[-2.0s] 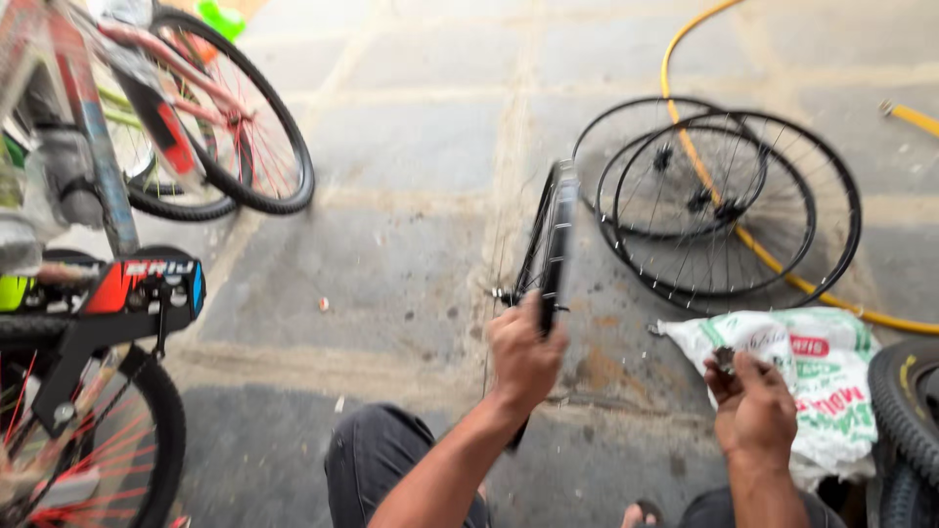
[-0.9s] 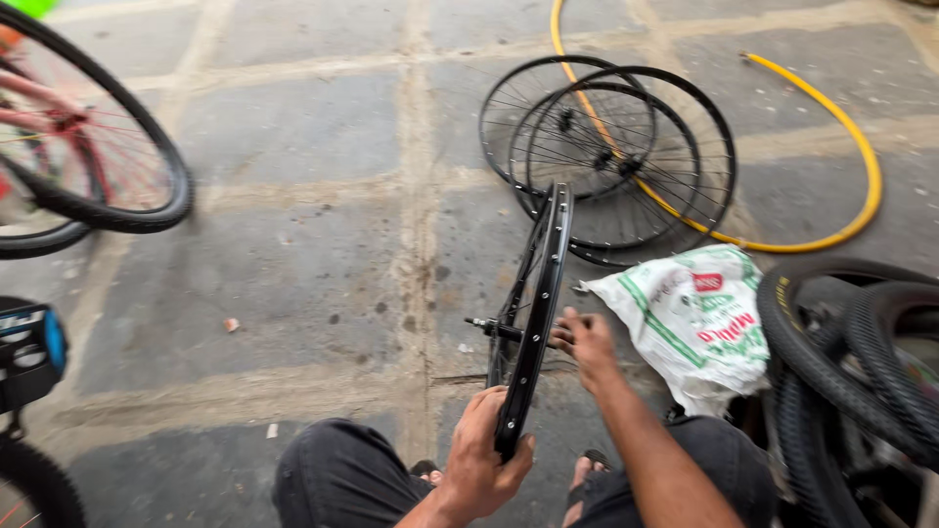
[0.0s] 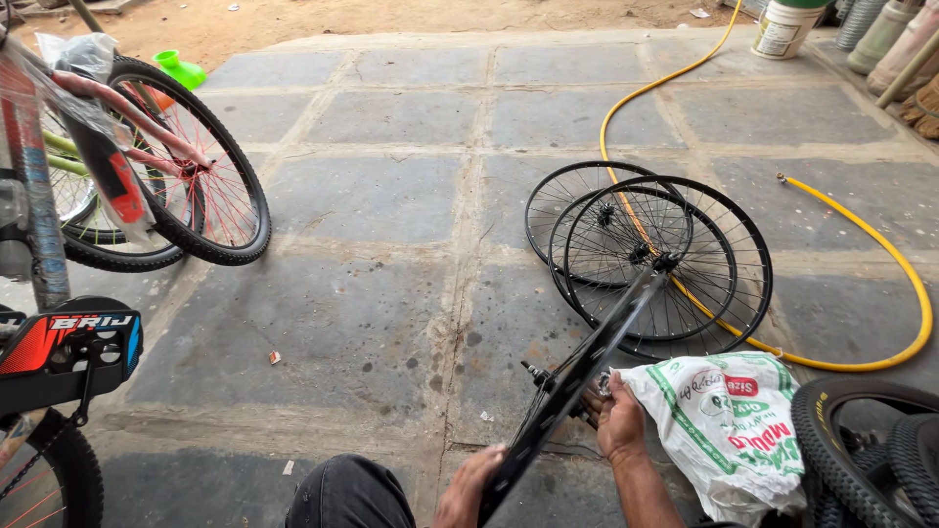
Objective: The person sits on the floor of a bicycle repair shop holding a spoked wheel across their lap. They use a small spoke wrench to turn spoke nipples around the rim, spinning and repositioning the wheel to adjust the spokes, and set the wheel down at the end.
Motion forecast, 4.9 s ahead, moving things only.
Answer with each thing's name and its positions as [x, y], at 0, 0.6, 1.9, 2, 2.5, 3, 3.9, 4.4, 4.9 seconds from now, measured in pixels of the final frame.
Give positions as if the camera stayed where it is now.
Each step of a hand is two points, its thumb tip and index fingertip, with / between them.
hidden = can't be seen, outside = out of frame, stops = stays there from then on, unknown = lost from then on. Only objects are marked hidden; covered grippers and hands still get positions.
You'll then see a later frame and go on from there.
black spoked bicycle wheel: [569, 393] [570, 444] outside outside outside outside outside outside outside
round metal spoke wrench: [603, 384] [610, 431] [668, 504] [662, 504] outside outside outside outside outside
left hand: [526, 494]/[505, 439] [554, 500]/[546, 421] outside outside outside/[517, 526] outside outside outside outside
right hand: [616, 353]/[595, 355] [621, 386]/[610, 403] [676, 461]/[671, 469] [668, 458]/[665, 472] outside outside outside outside outside

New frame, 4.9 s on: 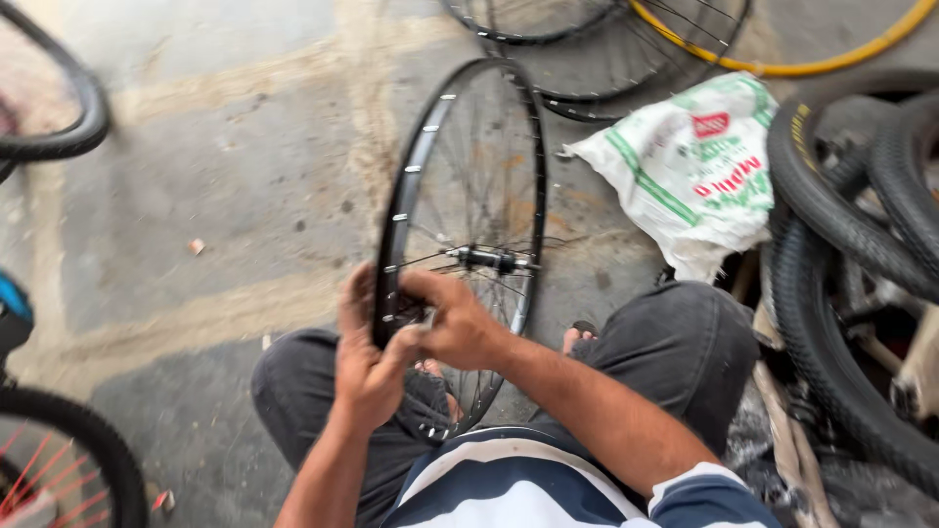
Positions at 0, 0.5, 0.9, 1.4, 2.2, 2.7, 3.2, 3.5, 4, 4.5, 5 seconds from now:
black spoked bicycle wheel: [474, 257] [465, 269] [477, 275] [500, 336] [349, 333] [334, 343] [352, 340] [357, 341] [368, 336] [381, 329] [398, 326]
round metal spoke wrench: [414, 309] [383, 327] [395, 333] [429, 360] outside outside outside outside outside outside [150, 508]
left hand: [411, 328]/[366, 266] [384, 349]/[342, 289] [408, 334]/[372, 326] [435, 382]/[413, 360] outside/[82, 523] outside outside/[117, 516] outside/[92, 518] outside/[80, 520] outside/[92, 484] [133, 499]/[147, 440]
right hand: [409, 337]/[396, 301] [376, 359]/[365, 319] [398, 350]/[409, 328] [420, 390]/[419, 346] [525, 217]/[507, 219] [525, 206]/[515, 196] [557, 195]/[538, 205] [544, 207]/[542, 211] [545, 211]/[558, 207] [555, 196]/[571, 198] [566, 144]/[572, 155]

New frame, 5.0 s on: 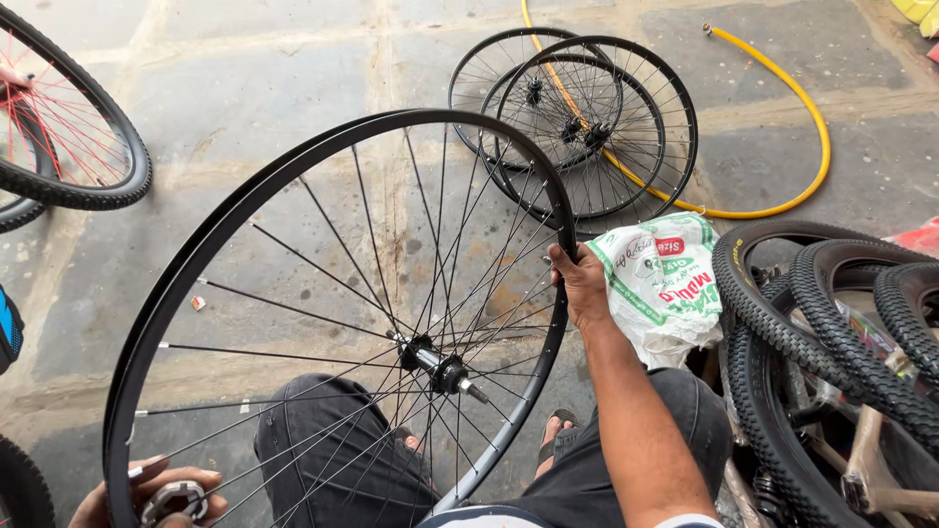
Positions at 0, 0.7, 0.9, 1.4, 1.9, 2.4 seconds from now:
black spoked bicycle wheel: [414, 356] [412, 360] [411, 364] [408, 365] [405, 366] [440, 379]
round metal spoke wrench: [175, 503] [163, 507] [149, 521] [156, 518] [147, 511] outside
left hand: [167, 488]/[181, 442] [134, 512]/[149, 459] [154, 525]/[137, 486] [159, 523]/[140, 502] [156, 519]/[135, 499] outside/[168, 512]
right hand: [548, 234]/[551, 244] [577, 239]/[566, 238] [591, 255]/[568, 258] [581, 274]/[572, 280] [580, 271]/[568, 281] [571, 299]/[576, 297]

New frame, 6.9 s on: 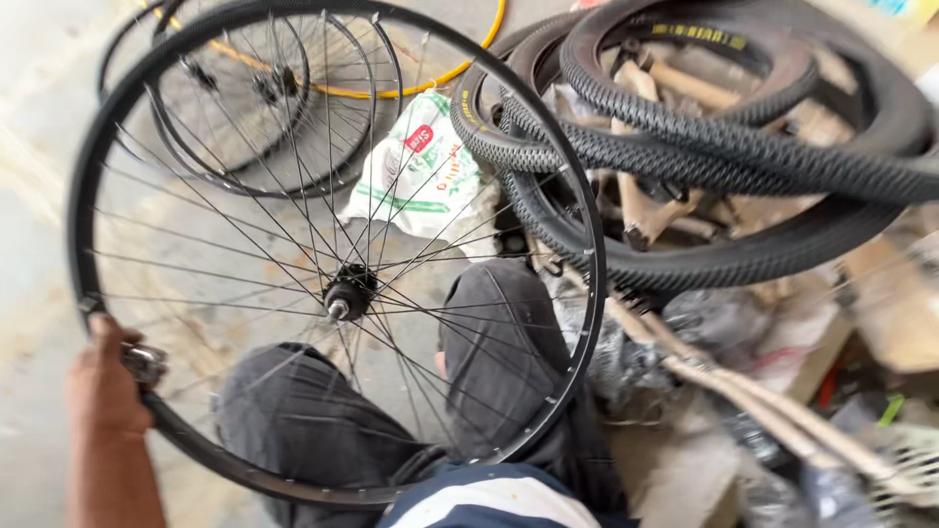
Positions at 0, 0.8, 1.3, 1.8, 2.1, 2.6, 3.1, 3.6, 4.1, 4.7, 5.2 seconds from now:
black spoked bicycle wheel: [346, 286] [324, 305] [326, 306] [330, 306] [329, 305] [326, 308] [313, 286] [48, 358] [194, 330] [96, 361] [83, 356]
round metal spoke wrench: [142, 362] [91, 423] [90, 422] [90, 422] [88, 423] [86, 423] outside outside hidden hidden hidden
black-handled screwdriver: hidden hidden hidden [571, 236] [690, 259] [758, 137] hidden hidden hidden hidden hidden
left hand: [98, 301]/[138, 326] [44, 372]/[92, 387] [45, 372]/[91, 387] [58, 375]/[92, 385] [51, 380]/[88, 385] [53, 377]/[86, 381] outside/[40, 407] outside [143, 336]/[110, 352] [122, 410]/[49, 375] [148, 447]/[66, 407]

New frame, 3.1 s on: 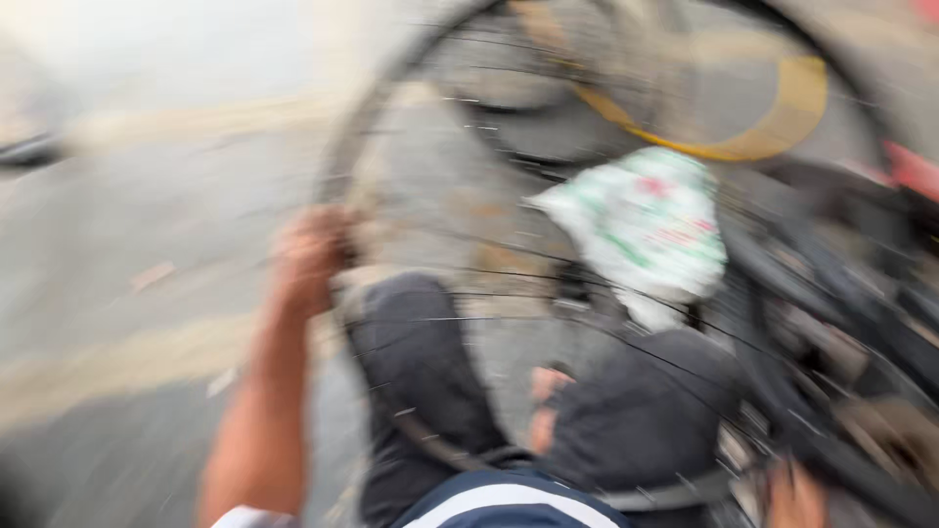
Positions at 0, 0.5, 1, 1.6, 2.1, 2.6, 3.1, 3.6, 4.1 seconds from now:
black spoked bicycle wheel: [594, 279] [576, 248] [532, 259] [489, 241] [487, 232] [501, 243] [506, 241] [512, 249] [525, 261]
round metal spoke wrench: [317, 282] [223, 365] hidden hidden hidden hidden hidden hidden hidden
left hand: [333, 209]/[347, 219] [204, 321]/[175, 297] [501, 238]/[465, 231] [487, 291]/[439, 223] [481, 331]/[436, 254] [515, 344]/[448, 257] [523, 344]/[453, 255] [534, 357]/[465, 266] [506, 415]/[485, 327]
right hand: [772, 429]/[772, 433] [764, 371]/[761, 369] [765, 319]/[770, 314] [494, 288]/[484, 246] [506, 278]/[509, 247] [516, 284]/[513, 251] [517, 291]/[514, 257] [535, 307]/[525, 268] [575, 306]/[581, 274]

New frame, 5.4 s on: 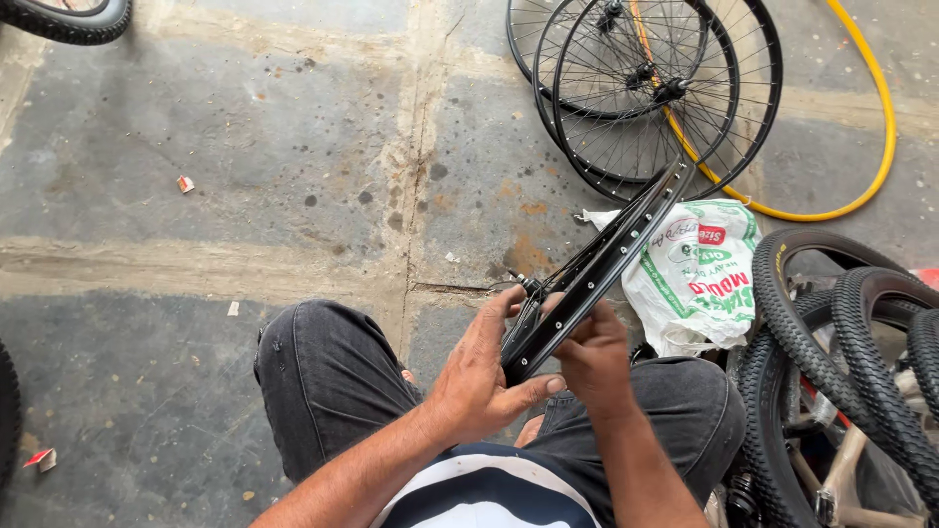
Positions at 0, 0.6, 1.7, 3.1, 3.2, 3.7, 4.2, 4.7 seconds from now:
black spoked bicycle wheel: [580, 286] [582, 287] [592, 296] [595, 302] [597, 304] [596, 307] [578, 328] [582, 321]
round metal spoke wrench: hidden hidden hidden hidden hidden [567, 341] [716, 332] [643, 202]
left hand: [557, 386]/[510, 285] [561, 391]/[517, 288] [569, 401]/[527, 296] [574, 414]/[536, 305] [576, 417]/[536, 306] [572, 423]/[540, 314] [532, 446]/[533, 403] [524, 440]/[524, 401]
right hand: [549, 341]/[555, 306] [565, 350]/[570, 319] [574, 358]/[579, 323] [578, 368]/[590, 338] [561, 359]/[567, 330] [593, 376]/[601, 350] [715, 368]/[726, 341] [633, 224]/[651, 206]

